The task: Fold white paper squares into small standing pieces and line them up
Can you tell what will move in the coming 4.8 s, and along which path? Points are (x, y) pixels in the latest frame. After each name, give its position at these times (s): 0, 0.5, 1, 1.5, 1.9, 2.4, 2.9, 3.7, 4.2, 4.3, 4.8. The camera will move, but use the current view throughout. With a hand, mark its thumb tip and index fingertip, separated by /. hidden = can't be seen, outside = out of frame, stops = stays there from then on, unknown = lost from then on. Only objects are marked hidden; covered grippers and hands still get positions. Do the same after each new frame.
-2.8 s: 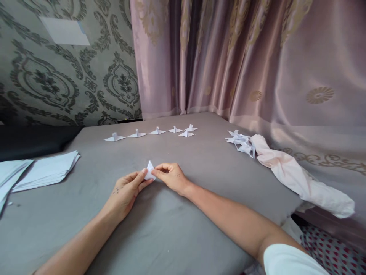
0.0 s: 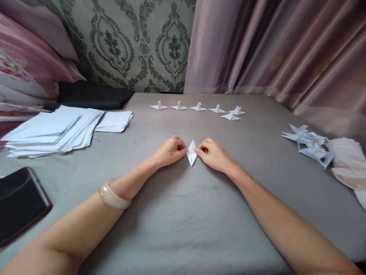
folded white paper piece: (192, 153) (192, 152) (192, 153) (192, 153) (193, 153) (192, 153) (192, 153) (192, 153) (196, 148) (200, 147) (195, 142)
right hand: (196, 150)/(198, 154) (196, 150)/(197, 154) (195, 150)/(198, 155) (195, 151)/(198, 154) (198, 151)/(194, 152) (201, 158)/(192, 158) (202, 158)/(193, 159) (203, 154)/(195, 154) (197, 150)/(197, 145) (198, 148)/(196, 146) (199, 146)/(199, 141)

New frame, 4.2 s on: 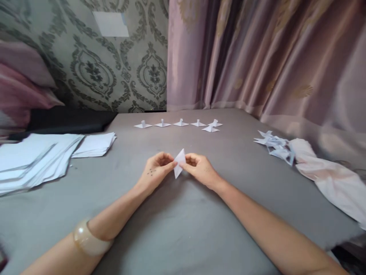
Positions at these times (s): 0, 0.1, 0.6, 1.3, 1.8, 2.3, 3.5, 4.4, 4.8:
folded white paper piece: (180, 163) (182, 162) (177, 158) (177, 171) stops
left hand: (180, 162)/(174, 162) (180, 162)/(175, 158) (174, 161)/(175, 162) (170, 177)/(175, 172) (172, 169)/(172, 172) (172, 168)/(170, 172) (171, 180)/(174, 179) (169, 178)/(175, 176) (173, 179)/(174, 181)
right hand: (180, 165)/(180, 159) (180, 163)/(180, 161) (181, 161)/(182, 156) (187, 174)/(181, 172) (182, 167)/(182, 171) (181, 166)/(182, 171) (181, 168)/(176, 169) (191, 175)/(179, 173) (190, 175)/(182, 176)

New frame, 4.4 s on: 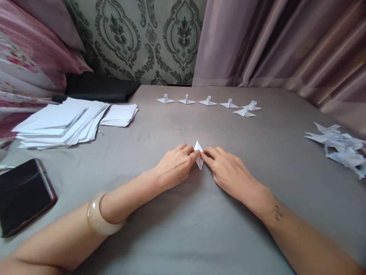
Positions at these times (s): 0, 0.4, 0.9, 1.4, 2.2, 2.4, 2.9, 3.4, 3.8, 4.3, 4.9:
folded white paper piece: (199, 155) (199, 155) (199, 154) (200, 147) (203, 137) (204, 137) (208, 138) (204, 147) stops
left hand: (190, 161)/(195, 160) (194, 163)/(194, 165) (186, 152)/(193, 154) (199, 149)/(195, 149) (200, 145)/(195, 143) (199, 146)/(196, 143) (202, 147)/(199, 141) (203, 149)/(200, 148) (203, 150)/(199, 151) (204, 149)/(199, 148) (202, 145)/(202, 147)
right hand: (215, 163)/(200, 158) (214, 163)/(204, 162) (216, 155)/(205, 152) (207, 149)/(208, 148) (211, 147)/(214, 146) (208, 148)/(212, 147) (212, 144)/(208, 146) (207, 149)/(204, 150) (208, 152)/(204, 152) (206, 150)/(203, 148) (204, 149)/(202, 150)

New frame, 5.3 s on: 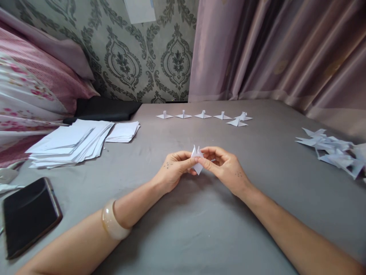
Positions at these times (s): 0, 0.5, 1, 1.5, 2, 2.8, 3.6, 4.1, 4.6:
folded white paper piece: (197, 160) (201, 160) (202, 161) (202, 162) (205, 166) (198, 162) (195, 164) stops
left hand: (201, 159)/(201, 160) (206, 163)/(206, 163) (206, 164)/(205, 165) (204, 161)/(208, 161) (205, 163)/(211, 165) (197, 158)/(195, 152) (186, 163)/(194, 154) (189, 162)/(191, 165) (189, 161)/(187, 165)
right hand: (199, 160)/(201, 156) (203, 158)/(203, 162) (204, 156)/(203, 162) (203, 157)/(202, 159) (204, 157)/(205, 164) (203, 157)/(202, 162) (204, 166)/(197, 164) stops

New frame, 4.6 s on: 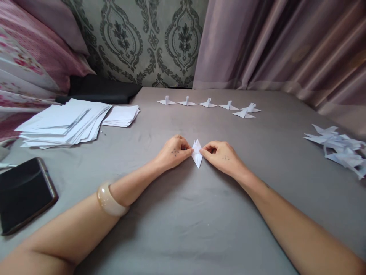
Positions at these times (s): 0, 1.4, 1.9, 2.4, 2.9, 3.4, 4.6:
folded white paper piece: (197, 154) (197, 152) (198, 148) (198, 143) (201, 155) (201, 157) (202, 151)
left hand: (192, 150)/(189, 155) (206, 164)/(197, 156) (194, 155)/(197, 154) (202, 140)/(201, 141) (194, 151)/(195, 151) (189, 159)/(198, 156) (198, 153)/(195, 157)
right hand: (202, 150)/(202, 154) (213, 157)/(201, 156) (209, 156)/(199, 148) (204, 146)/(204, 146) (207, 152)/(206, 149) (214, 159)/(204, 158) (207, 154)/(209, 161)

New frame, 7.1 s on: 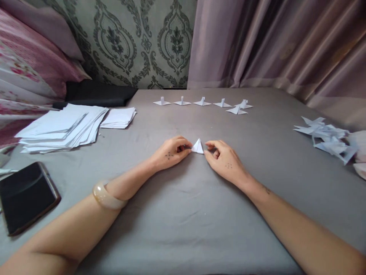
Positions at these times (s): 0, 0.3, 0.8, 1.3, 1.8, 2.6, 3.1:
folded white paper piece: (197, 147) (198, 148) (200, 154) (201, 155) (191, 144) stops
left hand: (190, 151)/(194, 150) (189, 151)/(195, 151) (190, 150)/(193, 151) (197, 156)/(196, 157) (189, 144)/(190, 145) (190, 145)/(188, 146) (191, 143)/(188, 137)
right hand: (206, 153)/(205, 147) (203, 154)/(202, 150) (210, 160)/(201, 160) (206, 155)/(209, 157) (198, 144)/(195, 147) (203, 144)/(196, 141) (209, 137)/(204, 132)

